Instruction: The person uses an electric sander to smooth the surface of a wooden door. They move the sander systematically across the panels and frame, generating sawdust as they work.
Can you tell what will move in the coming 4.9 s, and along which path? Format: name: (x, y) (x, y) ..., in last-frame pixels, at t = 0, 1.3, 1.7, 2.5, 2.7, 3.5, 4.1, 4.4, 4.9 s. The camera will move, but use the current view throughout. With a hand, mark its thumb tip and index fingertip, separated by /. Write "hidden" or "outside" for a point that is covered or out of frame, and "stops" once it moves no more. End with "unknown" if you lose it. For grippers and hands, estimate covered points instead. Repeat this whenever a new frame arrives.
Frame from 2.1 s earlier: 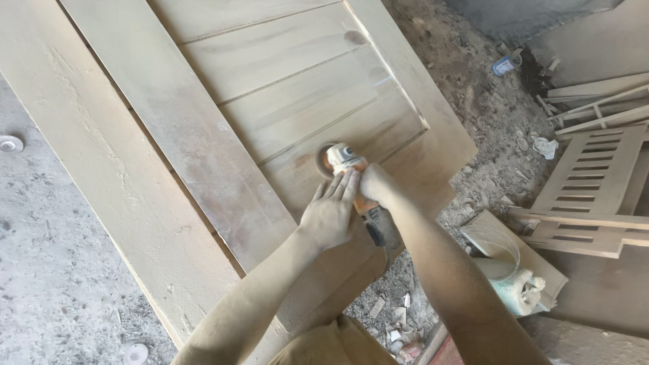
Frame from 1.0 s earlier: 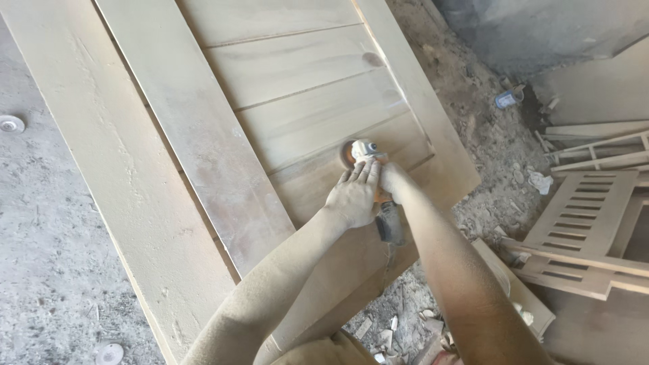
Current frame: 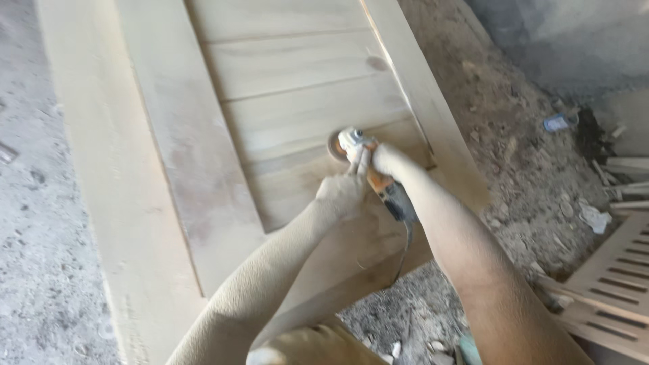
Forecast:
orange and grey electric sander: (374, 174) (311, 214) (372, 191) (431, 169) (434, 147) (421, 185) (340, 208) (350, 203) (430, 176)
left hand: (357, 194)/(360, 150) (294, 254)/(285, 200) (236, 235)/(217, 202) (245, 229)/(227, 198) (247, 227)/(230, 199) (241, 235)/(218, 203) (224, 233)/(204, 205) (223, 232)/(204, 206) (232, 231)/(213, 207)
right hand: (365, 155)/(367, 158) (292, 210)/(301, 196) (352, 191)/(360, 179) (412, 170)/(419, 165) (417, 156)/(421, 149) (405, 187)/(409, 178) (321, 219)/(332, 204) (332, 215)/(342, 198) (411, 175)/(415, 170)

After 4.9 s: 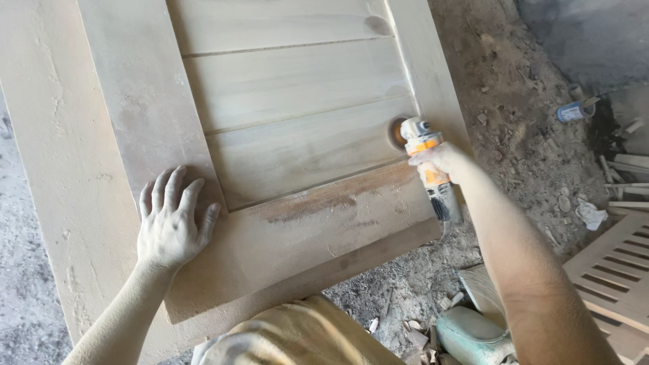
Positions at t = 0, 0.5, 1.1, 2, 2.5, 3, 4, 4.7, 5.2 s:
orange and grey electric sander: (430, 167) (355, 180) (406, 146) (326, 164) (273, 163) (303, 176) (266, 208) (283, 209) (247, 212)
left hand: (215, 206)/(196, 178) (214, 206)/(197, 177) (202, 224)/(180, 196) (175, 226)/(173, 208) (196, 223)/(193, 208) (197, 224)/(195, 211) (238, 259)/(238, 204) (257, 241)/(271, 192) (226, 239)/(232, 188)
right hand: (411, 164)/(415, 158) (339, 194)/(351, 176) (385, 140)/(389, 135) (305, 159)/(315, 151) (248, 155)/(265, 150) (283, 173)/(295, 160) (256, 180)/(267, 179) (284, 183)/(289, 189) (239, 190)/(252, 201)

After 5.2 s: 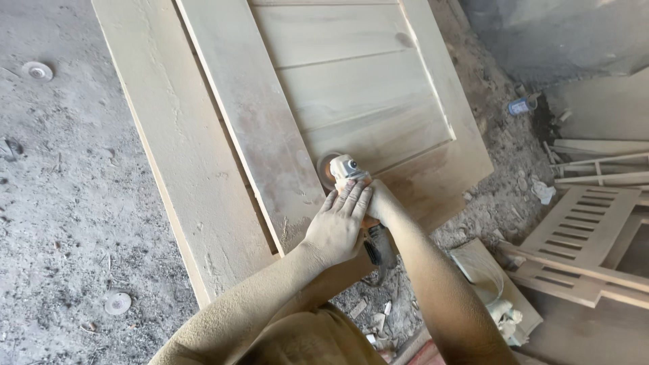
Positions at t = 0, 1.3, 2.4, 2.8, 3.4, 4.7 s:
orange and grey electric sander: (362, 206) (380, 182) (452, 144) (384, 158) (415, 137) (374, 139)
left hand: (360, 227)/(366, 184) (312, 236)/(311, 211) (334, 238)/(332, 216) (326, 239)/(324, 217) (336, 235)/(325, 205) (343, 232)/(332, 207)
right hand: (341, 190)/(348, 200) (363, 183)/(366, 172) (439, 133)/(439, 129) (367, 159)/(369, 148) (401, 135)/(400, 128) (360, 138)/(360, 131)

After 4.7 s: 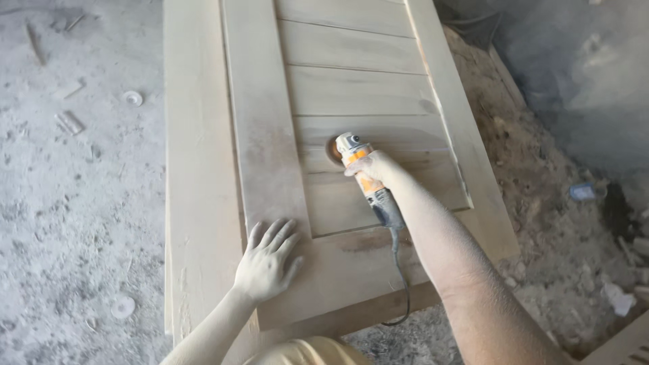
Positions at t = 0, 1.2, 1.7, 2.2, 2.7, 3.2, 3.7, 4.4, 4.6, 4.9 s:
orange and grey electric sander: (366, 177) (344, 139) (389, 156) (468, 178) (423, 214) (439, 212) (478, 191) (468, 213) (424, 222) (369, 218)
left hand: (298, 260)/(294, 231) (292, 257)/(287, 233) (302, 252)/(299, 230) (312, 247)/(310, 226) (307, 237)/(304, 215) (307, 236)/(303, 216) (316, 240)/(316, 221) (302, 241)/(301, 219) (298, 239)/(295, 219) (295, 238)/(292, 218)
right hand: (349, 174)/(354, 168) (327, 139)/(332, 134) (373, 153)/(381, 144) (453, 170)/(457, 167) (405, 208)/(403, 195) (423, 207)/(431, 191) (462, 179)/(465, 176) (452, 210)/(455, 205) (409, 223)/(414, 213) (352, 225)/(364, 211)

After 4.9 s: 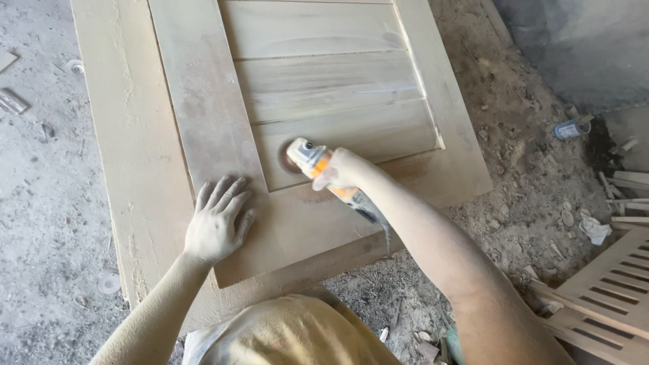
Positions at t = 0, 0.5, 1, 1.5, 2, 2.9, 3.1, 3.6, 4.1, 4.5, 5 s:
orange and grey electric sander: (336, 180) (418, 143) (378, 157) (369, 293) (382, 277) (420, 232) (370, 242) (305, 268) (388, 237) (453, 216) (497, 200)
left hand: (251, 211)/(246, 191) (253, 209)/(248, 192) (279, 209)/(277, 192) (272, 241)/(277, 222) (372, 323)/(395, 276) (419, 271)/(431, 228) (370, 292)/(369, 246) (300, 329)/(288, 280) (376, 281)/(392, 237) (452, 250)/(474, 209) (495, 218)/(521, 180)
right hand: (318, 190)/(331, 174) (401, 144)/(404, 140) (361, 159)/(365, 147) (359, 289)/(356, 261) (369, 257)/(367, 263) (403, 219)/(404, 218) (358, 231)/(360, 228) (306, 252)/(305, 245) (380, 230)/(380, 225) (437, 210)/(438, 206) (475, 184)/(472, 187)

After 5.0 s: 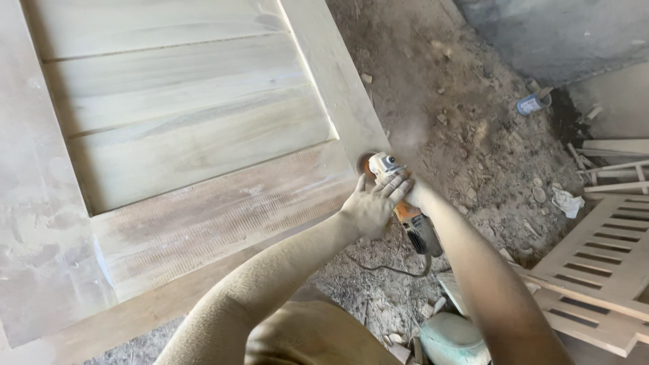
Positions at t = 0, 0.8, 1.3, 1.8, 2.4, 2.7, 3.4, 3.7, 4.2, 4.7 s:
orange and grey electric sander: (402, 202) (233, 207) (151, 238) (277, 204) (379, 177) (402, 177) (269, 207) (179, 221) (243, 222) (351, 193)
left hand: (386, 224)/(409, 179) (198, 259)/(182, 207) (117, 305)/(79, 254) (247, 254)/(243, 197) (358, 205)/(376, 161) (388, 195)/(402, 154) (234, 246)/(233, 201) (137, 278)/(116, 232) (188, 281)/(188, 228) (328, 229)/(339, 179)
right hand: (388, 185)/(387, 188) (244, 196)/(244, 185) (175, 227)/(181, 214) (276, 195)/(281, 183) (371, 166)/(375, 168) (389, 155)/(390, 160) (273, 191)/(275, 184) (196, 202)/(196, 195) (257, 204)/(259, 196) (348, 177)/(354, 181)

